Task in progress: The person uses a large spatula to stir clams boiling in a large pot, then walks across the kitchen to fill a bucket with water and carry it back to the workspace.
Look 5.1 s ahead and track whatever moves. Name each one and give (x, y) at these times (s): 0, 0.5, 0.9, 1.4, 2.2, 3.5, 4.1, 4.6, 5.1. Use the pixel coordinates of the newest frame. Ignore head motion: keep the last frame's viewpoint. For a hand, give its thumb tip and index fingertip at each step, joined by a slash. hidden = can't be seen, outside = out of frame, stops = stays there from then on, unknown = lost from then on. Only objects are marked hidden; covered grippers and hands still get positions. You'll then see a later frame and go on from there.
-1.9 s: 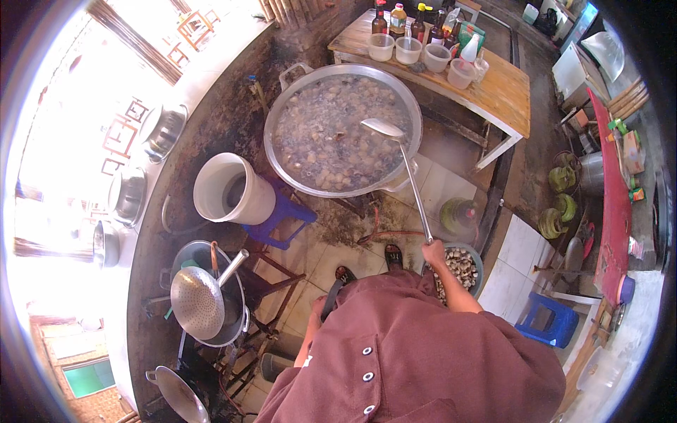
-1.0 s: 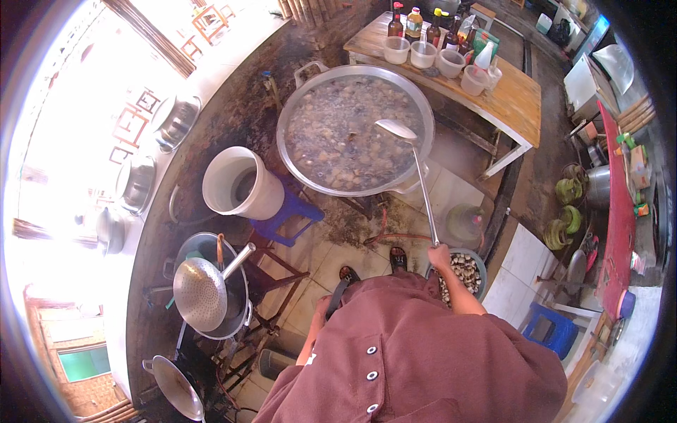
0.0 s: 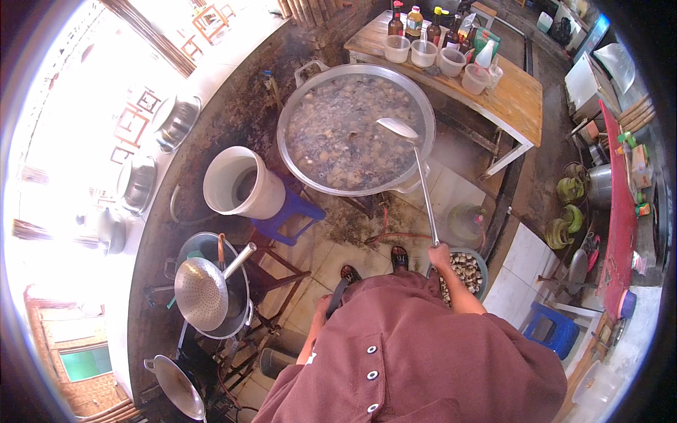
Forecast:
long metal spatula: (422, 174) (423, 174) (422, 174) (422, 174) (422, 174) (429, 96) (422, 127) (420, 141) (415, 126)
left hand: (332, 294)/(335, 294) (333, 292)/(337, 293) (333, 291)/(337, 293) (334, 293)/(338, 294) (333, 293)/(338, 293) (331, 321)/(334, 316) (338, 329)/(340, 325) (340, 322)/(342, 318) (330, 314)/(332, 311)
right hand: (430, 245)/(435, 250) (431, 246)/(435, 251) (431, 245)/(435, 251) (431, 245)/(435, 252) (431, 246)/(435, 251) (440, 77)/(446, 77) (436, 128)/(449, 128) (449, 153)/(460, 167) (447, 142)/(459, 153)

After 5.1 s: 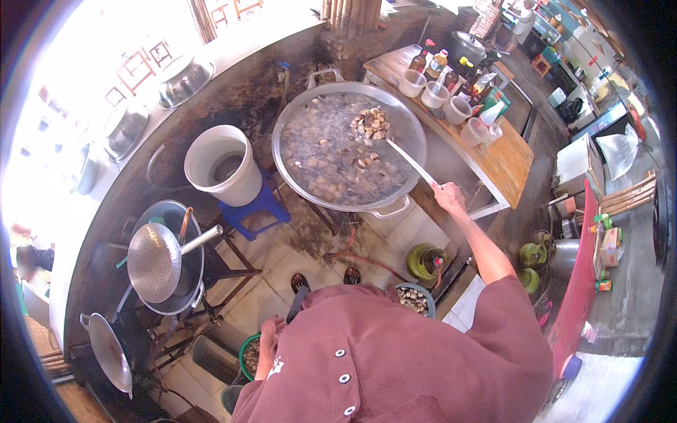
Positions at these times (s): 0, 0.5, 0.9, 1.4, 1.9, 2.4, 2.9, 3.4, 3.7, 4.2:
long metal spatula: (408, 160) (434, 136) (441, 135) (429, 166) (416, 195) (405, 191) (400, 181) (402, 178) (420, 170) (413, 183)
left hand: (276, 316)/(278, 314) (285, 329)/(286, 326) (267, 311)/(271, 309) (277, 354)/(280, 355) (267, 338)/(271, 339) (270, 328)/(273, 327) (272, 341)/(277, 339) (265, 320)/(267, 319) (270, 324)/(270, 322) (269, 330)/(273, 329)
right hand: (434, 182)/(441, 195) (471, 173)/(481, 180) (458, 122)/(463, 121) (450, 161)/(465, 163) (436, 199)/(448, 207) (425, 206)/(433, 213) (420, 210)/(423, 223) (430, 219)/(424, 231) (426, 209)/(426, 215) (417, 216)/(420, 219)

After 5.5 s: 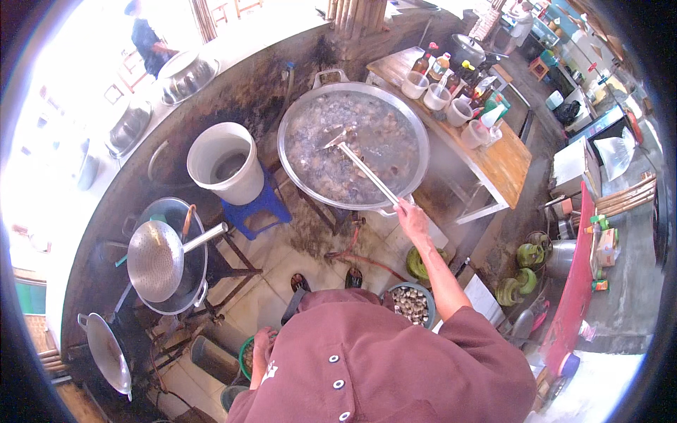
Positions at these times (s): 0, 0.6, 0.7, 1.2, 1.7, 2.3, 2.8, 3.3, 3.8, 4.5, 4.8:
long metal spatula: (369, 173) (412, 192) (416, 195) (410, 206) (398, 174) (386, 195) (383, 200) (383, 205) (379, 214) (431, 179) (414, 186)
left hand: (269, 325)/(273, 326) (271, 308)/(274, 306) (270, 306)/(273, 305) (274, 308)/(275, 306) (268, 314)/(271, 313) (273, 315)/(276, 313) (275, 317)/(276, 314) (276, 315)/(280, 311) (271, 312)/(275, 309) (271, 304)/(275, 304) (273, 310)/(278, 310)
right hand: (397, 207)/(401, 198) (444, 238)/(448, 231) (451, 243)/(454, 236) (451, 255)/(454, 250) (421, 225)/(421, 222) (400, 241)/(390, 242) (397, 247)/(385, 249) (398, 256)/(389, 257) (405, 264)/(400, 265) (444, 230)/(439, 228) (432, 236)/(429, 239)

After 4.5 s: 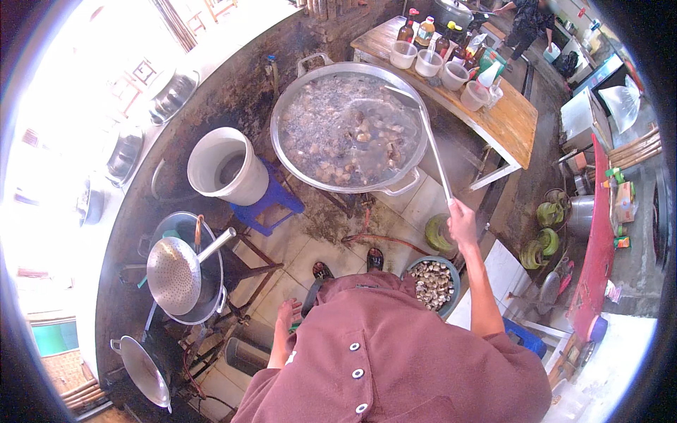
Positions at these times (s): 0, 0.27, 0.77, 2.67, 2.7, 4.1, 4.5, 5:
long metal spatula: (435, 149) (418, 159) (396, 181) (401, 191) stops
left hand: (292, 298)/(297, 297) (296, 304)/(300, 303) (301, 306)/(305, 304) (301, 298)/(304, 296) (301, 299)/(304, 296) (298, 296)/(303, 295) (302, 301)/(305, 296) (304, 287)/(308, 286)
right hand: (452, 203)/(448, 201) (441, 211)/(439, 214) (416, 233)/(421, 235) (409, 276)/(410, 280) (410, 277)/(410, 281) (409, 279)/(408, 284) (409, 277)/(410, 286) (397, 275)/(400, 276)

